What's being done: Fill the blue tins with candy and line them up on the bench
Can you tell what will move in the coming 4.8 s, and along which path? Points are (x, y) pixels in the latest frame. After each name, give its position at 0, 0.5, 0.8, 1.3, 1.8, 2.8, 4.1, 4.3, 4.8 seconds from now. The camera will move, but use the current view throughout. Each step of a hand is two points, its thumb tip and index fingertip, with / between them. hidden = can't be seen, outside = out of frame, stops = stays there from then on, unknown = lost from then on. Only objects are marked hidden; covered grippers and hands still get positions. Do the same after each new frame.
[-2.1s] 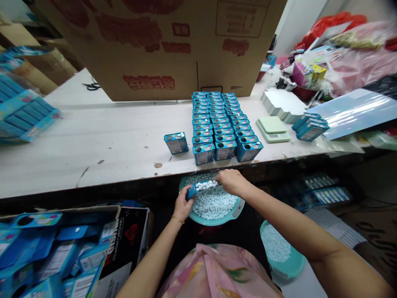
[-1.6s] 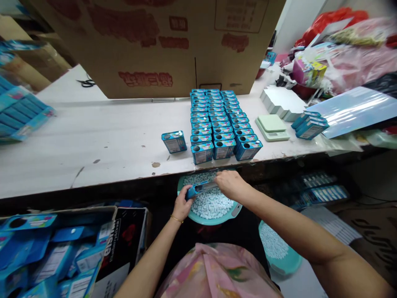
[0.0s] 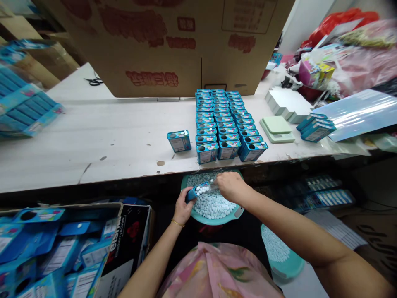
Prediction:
metal scoop: (207, 188) (228, 183) (229, 189) (225, 196) (225, 195) (214, 190) (216, 193) (208, 196) (215, 183)
blue candy tin: (193, 194) (190, 186) (180, 156) (178, 151) stops
blue candy tin: hidden hidden hidden hidden (71, 240) (184, 196) (189, 192) (182, 192) (195, 190)
left hand: (195, 198)/(193, 189) (187, 193)/(182, 182) (180, 162)/(176, 155) (97, 217)/(92, 210) (78, 247)/(71, 239) (187, 196)/(182, 191) (190, 193)/(185, 187) (183, 192)/(178, 187) (200, 193)/(196, 184)
right hand: (220, 184)/(218, 187) (243, 184)/(235, 184) (242, 190)/(235, 190) (234, 198)/(232, 197) (234, 196)/(229, 196) (225, 189)/(219, 189) (222, 193)/(217, 193) (214, 193)/(209, 192) (230, 181)/(223, 182)

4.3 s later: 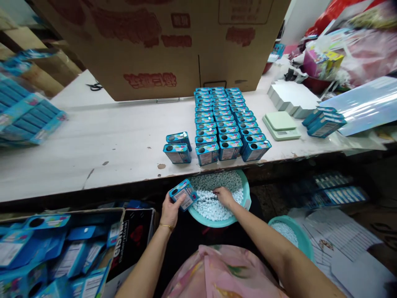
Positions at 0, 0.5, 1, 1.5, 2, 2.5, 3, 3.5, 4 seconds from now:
metal scoop: (210, 197) (216, 185) (214, 186) (217, 194) (214, 185) (209, 188) (224, 191) (213, 190) (210, 190)
blue candy tin: (184, 195) (197, 191) (198, 192) (188, 192) (193, 192) (199, 192) (189, 191) (181, 192) (199, 194)
left hand: (185, 195)/(180, 189) (202, 195)/(198, 186) (202, 196)/(198, 187) (190, 194)/(184, 187) (197, 195)/(192, 187) (202, 196)/(199, 187) (193, 196)/(187, 188) (185, 196)/(178, 188) (203, 197)/(200, 188)
right hand: (217, 193)/(212, 192) (232, 183)/(225, 184) (229, 183)/(227, 185) (220, 194)/(216, 192) (229, 185)/(223, 184) (222, 187)/(221, 190) (233, 191)/(229, 192) (224, 191)/(219, 190) (225, 187)/(222, 190)

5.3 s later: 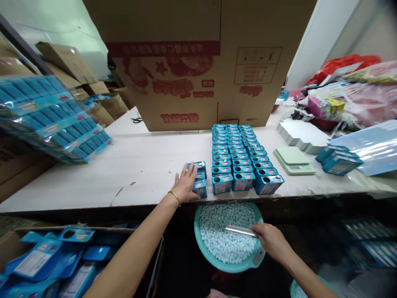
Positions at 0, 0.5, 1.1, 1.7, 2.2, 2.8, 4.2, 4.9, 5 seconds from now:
metal scoop: (241, 231) (240, 230) (239, 229) (232, 238) (232, 234) (228, 226) (226, 222) (228, 227) (226, 225)
blue candy tin: (198, 177) (202, 142) (205, 133) stops
blue candy tin: (198, 167) (202, 137) (205, 130) stops
blue candy tin: (200, 189) (203, 149) (205, 141) stops
blue candy tin: hidden hidden hidden hidden (124, 273) (191, 239) (213, 225) (200, 223) (199, 223)
left hand: (200, 197)/(198, 167) (202, 153)/(204, 136) (160, 161)/(150, 148) (132, 274)/(142, 244) (109, 282)/(132, 242) (192, 235)/(189, 229) (216, 231)/(214, 219) (201, 226)/(193, 217) (200, 225)/(193, 216)

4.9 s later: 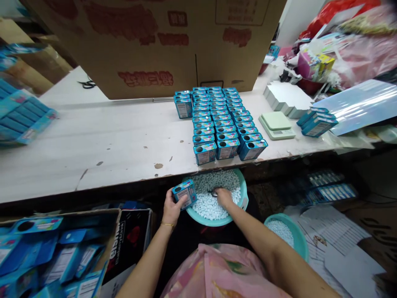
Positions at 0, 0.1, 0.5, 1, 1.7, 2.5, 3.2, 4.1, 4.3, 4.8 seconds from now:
metal scoop: (214, 193) (212, 191) (214, 185) (206, 190) (213, 192) (211, 188) (218, 186) (215, 187) (211, 191) (217, 188)
blue candy tin: (185, 194) (184, 194) (188, 193) (195, 195) (185, 192) (195, 194) (195, 193) (190, 195) (194, 196) (195, 196)
left hand: (186, 196)/(178, 189) (185, 196)/(177, 188) (190, 196)/(184, 187) (197, 198)/(195, 188) (186, 195)/(178, 188) (198, 197)/(196, 188) (196, 197)/(194, 187) (192, 199)/(186, 190) (198, 200)/(195, 190) (195, 201)/(192, 192)
right hand: (221, 193)/(216, 193) (216, 194)/(211, 192) (226, 185)/(220, 185) (218, 186)/(217, 187) (218, 194)/(214, 192) (227, 187)/(222, 189) (236, 185)/(231, 186) (228, 187)/(222, 187) (229, 188)/(222, 191) (236, 187)/(229, 187)

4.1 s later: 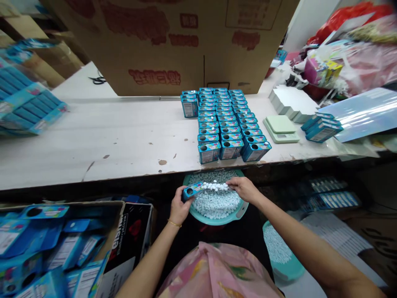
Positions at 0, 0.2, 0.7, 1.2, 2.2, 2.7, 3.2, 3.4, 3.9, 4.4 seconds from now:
metal scoop: (216, 186) (212, 189) (218, 187) (216, 195) (212, 192) (224, 194) (226, 195) (229, 196) (225, 197) (221, 201)
blue candy tin: (192, 192) (196, 193) (196, 194) (189, 199) (196, 196) (195, 195) (193, 191) (199, 184) (179, 136) (190, 111)
left hand: (193, 197)/(188, 188) (198, 198)/(196, 188) (196, 199)/(194, 189) (186, 203)/(185, 194) (199, 201)/(197, 190) (187, 202)/(191, 191) (194, 197)/(184, 187) (202, 191)/(192, 180) (182, 138)/(175, 130) (153, 141)/(147, 133)
right hand: (229, 186)/(223, 186) (230, 188)/(223, 190) (237, 186)/(230, 187) (225, 193)/(220, 193) (232, 192)/(222, 191) (240, 194)/(232, 194) (241, 195)/(234, 196) (243, 197)/(235, 197) (238, 198)/(231, 199) (234, 200)/(227, 201)

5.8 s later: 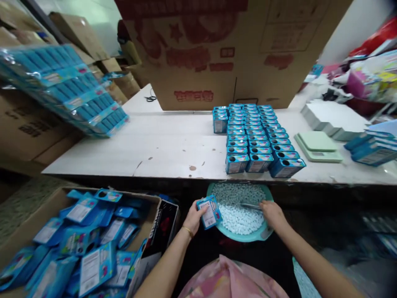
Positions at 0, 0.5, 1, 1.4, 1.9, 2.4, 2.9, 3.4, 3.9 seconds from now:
metal scoop: (251, 206) (233, 202) (240, 199) (240, 197) (235, 203) (240, 196) (239, 196) (236, 202) (239, 196)
blue candy tin: (209, 212) (208, 204) (223, 199) (225, 200) (212, 197) (220, 199) (221, 200) (212, 196) (218, 197)
left hand: (208, 206)/(205, 202) (209, 205)/(204, 196) (227, 204)/(226, 194) (227, 205)/(226, 195) (213, 198)/(206, 191) (223, 202)/(220, 193) (225, 204)/(223, 195) (214, 201)/(208, 192) (221, 202)/(219, 192)
right hand: (262, 208)/(258, 209) (246, 205)/(240, 204) (258, 200)/(252, 202) (254, 198)/(251, 201) (239, 207)/(234, 204) (255, 198)/(248, 198) (256, 198)/(252, 200) (240, 207)/(235, 204) (255, 198)/(247, 197)

